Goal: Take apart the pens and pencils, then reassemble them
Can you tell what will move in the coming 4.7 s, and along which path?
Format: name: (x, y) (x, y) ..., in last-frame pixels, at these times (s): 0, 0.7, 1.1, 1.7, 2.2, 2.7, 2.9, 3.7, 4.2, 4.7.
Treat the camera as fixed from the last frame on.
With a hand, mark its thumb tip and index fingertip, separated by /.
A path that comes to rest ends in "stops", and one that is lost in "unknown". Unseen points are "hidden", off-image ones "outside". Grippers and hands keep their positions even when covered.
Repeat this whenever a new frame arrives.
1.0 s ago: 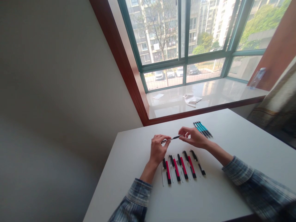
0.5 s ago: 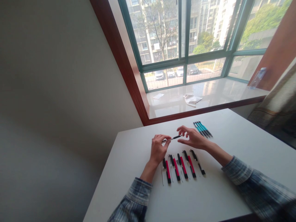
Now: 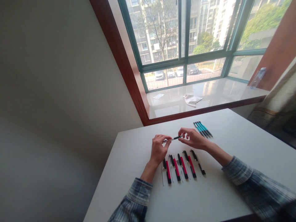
white pen with black grip: (173, 139) (173, 139) (173, 140) (171, 137) (195, 116) (210, 125) (209, 126) (208, 127) (211, 129) (211, 129)
left hand: (170, 141)/(173, 140) (170, 141)/(173, 140) (170, 141)/(173, 140) (169, 138)/(171, 137) (160, 133)/(161, 131) (157, 135)/(158, 133) (155, 135)/(156, 134) (155, 136)/(157, 135) (159, 138)/(160, 138) (155, 136)/(153, 147)
right hand: (178, 139)/(179, 138) (178, 139)/(180, 139) (178, 138)/(180, 140) (180, 135)/(178, 136) (203, 120)/(203, 120) (218, 130)/(217, 131) (216, 131)/(216, 132) (215, 131)/(214, 133) (221, 131)/(219, 133) (198, 200)/(196, 198)

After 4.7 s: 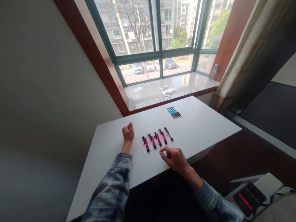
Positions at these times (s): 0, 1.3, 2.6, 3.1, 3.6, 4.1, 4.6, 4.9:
black pen grip section: (144, 140) (144, 140) (144, 140) (144, 140) (144, 140) (143, 142) (139, 131) (135, 130)
small metal pen tip: hidden (140, 131) hidden (143, 127) (147, 121) (147, 121) (149, 119) (146, 123)
left hand: (132, 122)/(131, 131) (140, 131)/(140, 131) unknown
right hand: (162, 153)/(161, 154) (161, 155)/(161, 156) (146, 129)/(146, 127) (145, 127)/(143, 126) (149, 122)/(147, 120) (148, 123)/(146, 121) (149, 120)/(147, 119) (146, 123)/(147, 124)

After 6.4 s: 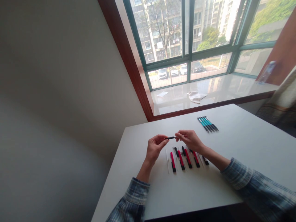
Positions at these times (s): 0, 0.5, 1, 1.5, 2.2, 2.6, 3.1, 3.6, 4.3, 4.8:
red pen barrel: (173, 162) (173, 162) (173, 162) (173, 162) (172, 159) (171, 155) (169, 145) (167, 141) (161, 136) (164, 138)
black pen grip section: (170, 138) (170, 138) (170, 139) (170, 138) (158, 132) (159, 130) (165, 133) (161, 132) (156, 129) (166, 135)
left hand: (170, 140)/(169, 138) (169, 140)/(168, 138) (169, 140)/(168, 138) (173, 142)/(171, 137) (162, 134)/(158, 130) (162, 133)/(160, 131) (169, 138)/(170, 136) (166, 136)/(166, 133) (161, 132)/(160, 130) (168, 138)/(167, 135)
right hand: (175, 134)/(176, 140) (174, 136)/(176, 141) (174, 138)/(175, 143) (171, 147)/(173, 150) (174, 174)/(163, 148) (173, 168)/(165, 146) (171, 154)/(164, 138) (170, 151)/(165, 132) (168, 157)/(168, 156) (174, 138)/(173, 138)

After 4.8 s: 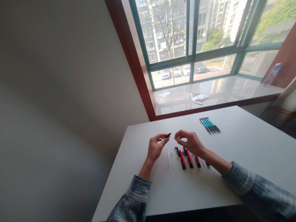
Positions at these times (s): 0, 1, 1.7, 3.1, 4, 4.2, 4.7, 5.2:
red pen barrel: (166, 138) (170, 141) (164, 140) (163, 138) (165, 140) (160, 135) (159, 135) (161, 140)
black pen grip section: (168, 135) (173, 138) (166, 132) (165, 134) (162, 134) (154, 131) (154, 129) (165, 136)
thin white ink refill: (168, 162) (168, 162) (168, 162) (181, 129) (166, 129) (153, 127) (154, 123) (170, 132)
small pen spring: (172, 154) (172, 154) (172, 154) (172, 154) (172, 154) (172, 154) (169, 155) (179, 128)
left hand: (170, 138)/(169, 135) (175, 141)/(174, 139) (168, 136)/(167, 133) (166, 137)/(165, 135) (166, 136)/(166, 134) (159, 133)/(158, 132) (159, 131)/(158, 130) (166, 138)/(165, 136)
right hand: (176, 139)/(175, 139) (175, 139)/(174, 135) (175, 140)/(174, 140) (180, 127)/(177, 124) (175, 134)/(172, 134) (171, 147)/(170, 148) (167, 154)/(169, 156) (179, 128)/(178, 127)

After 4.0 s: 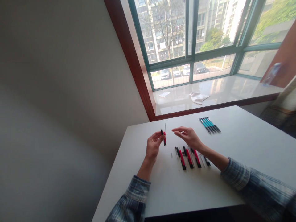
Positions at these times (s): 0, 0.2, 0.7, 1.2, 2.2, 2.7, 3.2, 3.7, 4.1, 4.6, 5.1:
red pen barrel: (165, 139) (160, 134) (159, 134) (161, 139) (165, 139) (165, 139) (168, 141) (159, 137) (159, 137) (159, 137) (164, 139)
black pen grip section: (162, 133) (153, 130) (154, 128) (165, 135) (169, 137) (168, 135) (173, 133) (178, 127) (176, 130) (176, 131) (173, 135)
thin white ink refill: (165, 128) (153, 126) (154, 123) (169, 131) (172, 134) (172, 133) (174, 137) (167, 133) (167, 134) (167, 134) hidden
small pen spring: (172, 155) (172, 155) (169, 153) (178, 127) (173, 133) hidden hidden hidden hidden hidden hidden
left hand: (166, 135)/(166, 134) (159, 132)/(158, 131) (159, 130)/(158, 129) (166, 137)/(165, 135) (170, 138)/(170, 136) (170, 138)/(169, 136) (172, 140)/(171, 138) (162, 136)/(164, 136) (162, 136)/(164, 136) (162, 136)/(164, 136) (168, 139)/(170, 138)
right hand: (174, 133)/(171, 133) (170, 146)/(170, 146) (167, 153)/(169, 155) (179, 127)/(178, 126) (173, 138)/(172, 131) (173, 138)/(173, 130) (175, 134)/(176, 132) (179, 127)/(175, 125) (177, 131)/(174, 127) (177, 132)/(174, 129) (174, 136)/(173, 134)

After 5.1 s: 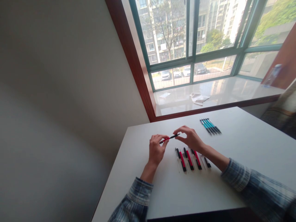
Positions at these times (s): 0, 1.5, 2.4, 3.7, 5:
red pen barrel: (165, 140) (166, 141) (165, 141) (177, 124) (212, 121)
black pen grip section: (173, 136) (173, 139) (174, 137) (187, 121) (218, 126)
left hand: (169, 140)/(170, 139) (169, 140)/(171, 140) (169, 140)/(171, 139) (160, 136)/(160, 132) (161, 137)/(163, 134)
right hand: (175, 137)/(173, 135) (175, 136)/(177, 141) (174, 139)/(175, 136) (190, 122)/(189, 120) (220, 128)/(221, 127)

